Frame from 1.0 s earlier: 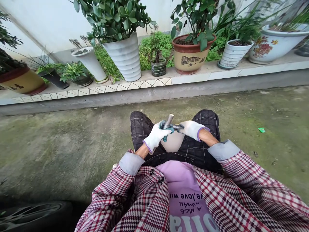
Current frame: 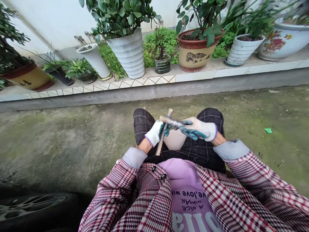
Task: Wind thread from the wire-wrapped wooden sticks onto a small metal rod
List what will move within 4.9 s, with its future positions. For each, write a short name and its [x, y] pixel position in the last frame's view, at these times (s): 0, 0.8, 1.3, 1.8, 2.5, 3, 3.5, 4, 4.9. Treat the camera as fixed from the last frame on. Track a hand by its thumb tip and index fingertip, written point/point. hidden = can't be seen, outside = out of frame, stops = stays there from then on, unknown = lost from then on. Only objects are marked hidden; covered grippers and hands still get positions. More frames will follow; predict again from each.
thread-wrapped wooden stick: [178, 124] [190, 117] [194, 116] [219, 111] [200, 120] [176, 121] [170, 116] [170, 119] [169, 121]
bare brown stick: [164, 132] [159, 128] [157, 128] [162, 122] [169, 115] hidden hidden hidden hidden
left hand: [169, 117]/[168, 124] [162, 112]/[163, 117] [157, 111]/[160, 115] unknown
right hand: [179, 129]/[180, 131] [192, 119]/[185, 122] [198, 117]/[189, 120] [222, 115]/[210, 115] [201, 123]/[197, 126] [179, 125]/[179, 129] [173, 122]/[174, 122] [173, 124]/[174, 123] [173, 125]/[173, 123]

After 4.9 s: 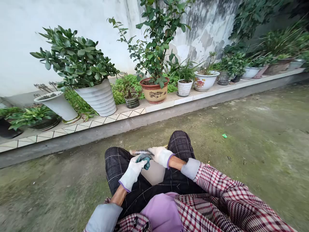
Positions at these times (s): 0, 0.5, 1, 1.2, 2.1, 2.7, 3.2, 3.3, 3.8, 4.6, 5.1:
thread-wrapped wooden stick: [145, 153] [150, 153] [154, 157] [154, 145] [153, 144] [153, 143] [150, 146] [151, 143] [150, 147] [151, 135] [153, 144]
bare brown stick: hidden hidden hidden hidden hidden hidden [144, 161] [145, 158] hidden hidden [143, 178]
left hand: [148, 160]/[149, 161] [145, 158]/[145, 159] [147, 163]/[149, 163] [147, 159]/[149, 158] [148, 164]/[150, 162] [147, 155]/[147, 156] [144, 152]/[146, 151] [144, 153]/[147, 153] [145, 155]/[147, 155] [145, 145]/[148, 144] [147, 159]/[149, 159]
right hand: [149, 156]/[149, 154] [155, 156]/[156, 158] [156, 155]/[156, 152] [157, 149]/[158, 149] unknown

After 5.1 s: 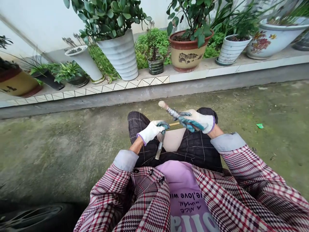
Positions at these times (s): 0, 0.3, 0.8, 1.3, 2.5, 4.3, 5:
thread-wrapped wooden stick: [177, 116] [178, 115] [180, 113] [175, 134] hidden [176, 129] [185, 107]
left hand: [167, 129]/[169, 129] [165, 130]/[167, 130] [169, 129]/[168, 130] [166, 128]/[167, 128] [169, 134]/[171, 135] [169, 134]/[172, 133] [170, 129]/[171, 129]

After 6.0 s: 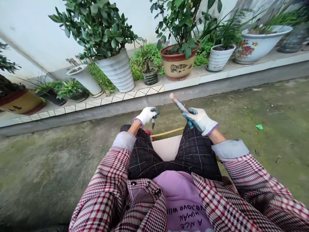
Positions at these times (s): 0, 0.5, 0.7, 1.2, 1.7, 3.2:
thread-wrapped wooden stick: [183, 109] [180, 110] [179, 112] [182, 112] [174, 114] [164, 131]
bare brown stick: [154, 121] [154, 126] [145, 130] hidden hidden hidden
left hand: [157, 109]/[157, 108] [157, 108]/[159, 107] [155, 100]/[156, 99] [165, 124]/[166, 123] [166, 142]/[167, 141] [163, 134]/[161, 136]
right hand: [181, 113]/[184, 113] [179, 116]/[182, 116] [178, 117]/[180, 117] [180, 115]/[183, 117] [174, 118]/[176, 120] [167, 133]/[170, 135]

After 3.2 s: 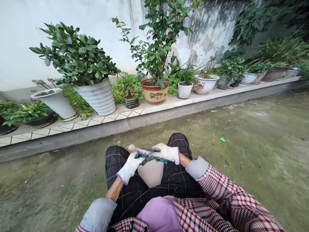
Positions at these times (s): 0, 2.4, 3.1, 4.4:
thread-wrapped wooden stick: [147, 153] hidden [151, 153] [150, 144]
left hand: [146, 157]/[145, 159] [149, 162]/[149, 164] [150, 159]/[150, 157] [147, 155]/[147, 155]

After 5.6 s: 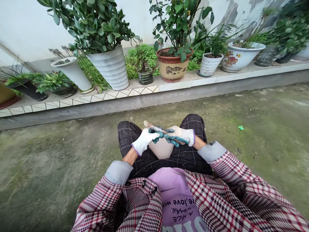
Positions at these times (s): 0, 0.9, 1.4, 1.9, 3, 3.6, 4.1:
thread-wrapped wooden stick: [161, 131] [167, 125] [170, 122] hidden hidden [166, 129] [166, 125]

